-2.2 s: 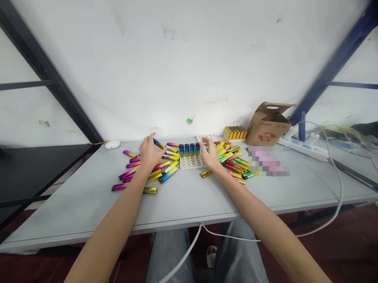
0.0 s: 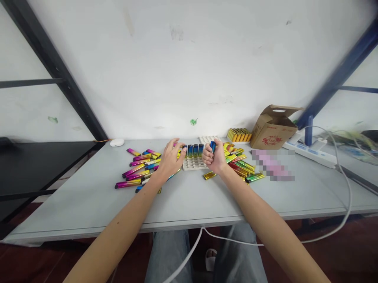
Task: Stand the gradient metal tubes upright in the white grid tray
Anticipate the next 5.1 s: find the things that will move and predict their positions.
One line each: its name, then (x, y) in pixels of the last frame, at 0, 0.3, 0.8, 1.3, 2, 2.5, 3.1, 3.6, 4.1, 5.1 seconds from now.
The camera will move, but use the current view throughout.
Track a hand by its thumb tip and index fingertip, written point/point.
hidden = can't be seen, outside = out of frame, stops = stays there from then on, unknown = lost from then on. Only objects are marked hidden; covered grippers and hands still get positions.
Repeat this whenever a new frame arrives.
blue-gold gradient metal tube: (213, 148) (212, 148) (213, 148) (214, 148) (211, 148) (206, 149) stops
blue-gold gradient metal tube: (148, 154) (148, 154) (148, 154) (148, 154) (148, 154) (148, 154) (148, 154) hidden hidden (195, 153)
left hand: (185, 149)/(186, 146) (185, 149)/(186, 146) (186, 151)/(187, 146) (186, 152)/(187, 145) (186, 152)/(186, 144) (186, 152)/(186, 145) (184, 151)/(182, 141) (160, 152)/(152, 146) (160, 157)/(150, 151) (194, 165)/(192, 137)
right hand: (213, 138)/(213, 150) (212, 138)/(213, 150) (214, 137)/(213, 149) (215, 138)/(213, 149) (211, 139)/(211, 143) (207, 141)/(207, 143) (207, 143)/(205, 142) (204, 147)/(201, 144) (203, 149)/(201, 144) (192, 154)/(191, 152)

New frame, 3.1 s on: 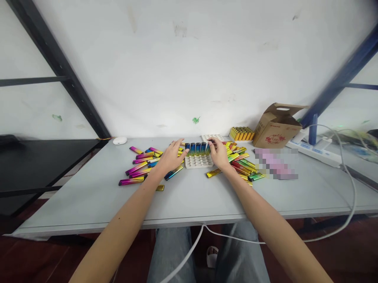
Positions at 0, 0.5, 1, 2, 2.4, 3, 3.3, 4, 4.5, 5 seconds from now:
blue-gold gradient metal tube: (151, 153) hidden hidden (198, 152) (204, 150) (210, 145) (211, 146) (206, 148) (209, 147) (202, 147)
left hand: (187, 150)/(185, 139) (163, 150)/(154, 145) (163, 155)/(152, 149) (196, 163)/(195, 135) (191, 170)/(186, 141) (192, 167)/(189, 152) (192, 166)/(190, 151) (192, 164)/(189, 145) (193, 164)/(190, 147) (190, 152)/(186, 139)
right hand: (210, 141)/(207, 140) (207, 146)/(204, 143) (205, 148)/(203, 142) (195, 152)/(193, 151) (202, 145)/(207, 152) (210, 134)/(210, 147) (210, 136)/(210, 149) (207, 137)/(203, 150) (209, 136)/(206, 149) (202, 141)/(197, 145)

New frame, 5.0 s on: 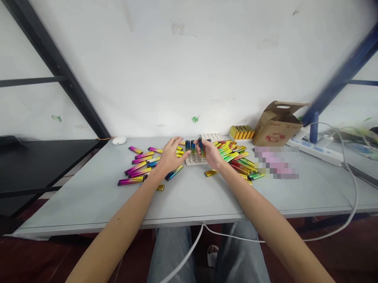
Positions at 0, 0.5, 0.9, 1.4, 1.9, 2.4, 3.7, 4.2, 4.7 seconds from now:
blue-gold gradient metal tube: (201, 146) (192, 153) (188, 148) stops
blue-gold gradient metal tube: (174, 173) (174, 173) (174, 173) (174, 173) (174, 173) (178, 174) (205, 146) stops
left hand: (189, 151)/(185, 138) (192, 157)/(192, 147) (187, 148)/(186, 145) (187, 151)/(186, 145) (183, 148)/(187, 140) (169, 143)/(167, 131) (178, 148)/(180, 142) stops
right hand: (201, 140)/(196, 144) (190, 154)/(192, 157) (203, 137)/(199, 139) (207, 138)/(205, 138) (197, 150)/(194, 150) (181, 176)/(173, 172) (202, 145)/(199, 144) (208, 137)/(208, 148) (206, 139)/(206, 149)

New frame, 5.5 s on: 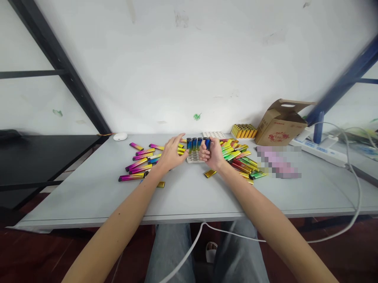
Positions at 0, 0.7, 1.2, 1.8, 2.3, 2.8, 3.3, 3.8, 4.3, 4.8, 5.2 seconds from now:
blue-gold gradient metal tube: (208, 145) (196, 145) stops
blue-gold gradient metal tube: (155, 160) (155, 160) (155, 160) (155, 160) (155, 160) hidden hidden hidden hidden hidden (177, 138)
left hand: (187, 150)/(186, 134) (185, 148)/(185, 137) (185, 148)/(186, 140) (181, 152)/(177, 142) (183, 153)/(175, 144) (172, 153)/(174, 148) (171, 153)/(172, 148) (169, 152)/(172, 148) (167, 148)/(171, 145) (170, 143)/(173, 139) (174, 139)/(178, 133)
right hand: (207, 138)/(208, 148) (194, 143)/(195, 141) (196, 147)/(194, 143) (197, 149)/(194, 139) (196, 150)/(194, 139) (196, 150)/(194, 139) (196, 150)/(194, 139) (196, 150)/(194, 140) (195, 151)/(193, 140) (193, 150)/(190, 141) (188, 153)/(184, 146)

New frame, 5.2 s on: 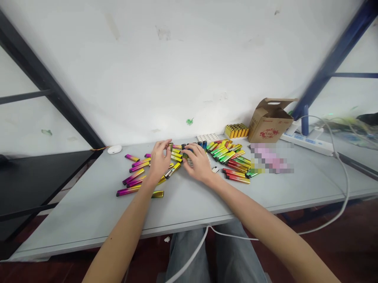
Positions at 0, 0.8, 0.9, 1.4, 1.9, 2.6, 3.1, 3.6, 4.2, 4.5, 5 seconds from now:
blue-gold gradient metal tube: (171, 147) (188, 146) (189, 146) (192, 148) (213, 140) (208, 149) (208, 148) (199, 148) (195, 150) stops
left hand: (169, 147)/(172, 141) (181, 149)/(177, 145) (183, 152)/(180, 146) (188, 158)/(189, 153) (185, 154)/(188, 153) (181, 155)/(182, 151) (183, 157)/(181, 146) (182, 157)/(182, 147) (183, 159)/(183, 152) stops
right hand: (185, 160)/(180, 153) (191, 148)/(193, 145) (192, 146)/(194, 144) (191, 148)/(187, 149) (210, 138)/(210, 137) (207, 139)/(205, 150) (210, 138)/(203, 147) (197, 147)/(197, 144) (197, 150)/(194, 145) stops

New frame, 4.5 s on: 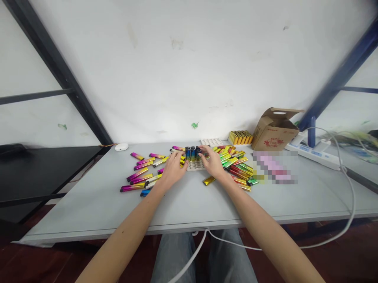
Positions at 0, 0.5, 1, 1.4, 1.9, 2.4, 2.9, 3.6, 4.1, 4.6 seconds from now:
blue-gold gradient metal tube: (146, 193) (146, 193) (146, 193) (176, 182) (177, 176) (206, 148) (211, 153) (213, 154) (214, 154) (210, 153)
left hand: (186, 161)/(187, 155) (187, 161)/(187, 155) (167, 149)/(170, 148) (171, 150)/(174, 151) (173, 155)/(177, 154) (178, 156)/(180, 156) (178, 157)/(181, 157) stops
right hand: (201, 154)/(197, 149) (201, 155)/(198, 147) (172, 199)/(162, 192) (178, 186)/(182, 181) (182, 180)/(180, 175) (203, 150)/(201, 147) (212, 144)/(209, 152) (214, 145)/(212, 154) (214, 145)/(213, 155) (213, 146)/(209, 153)

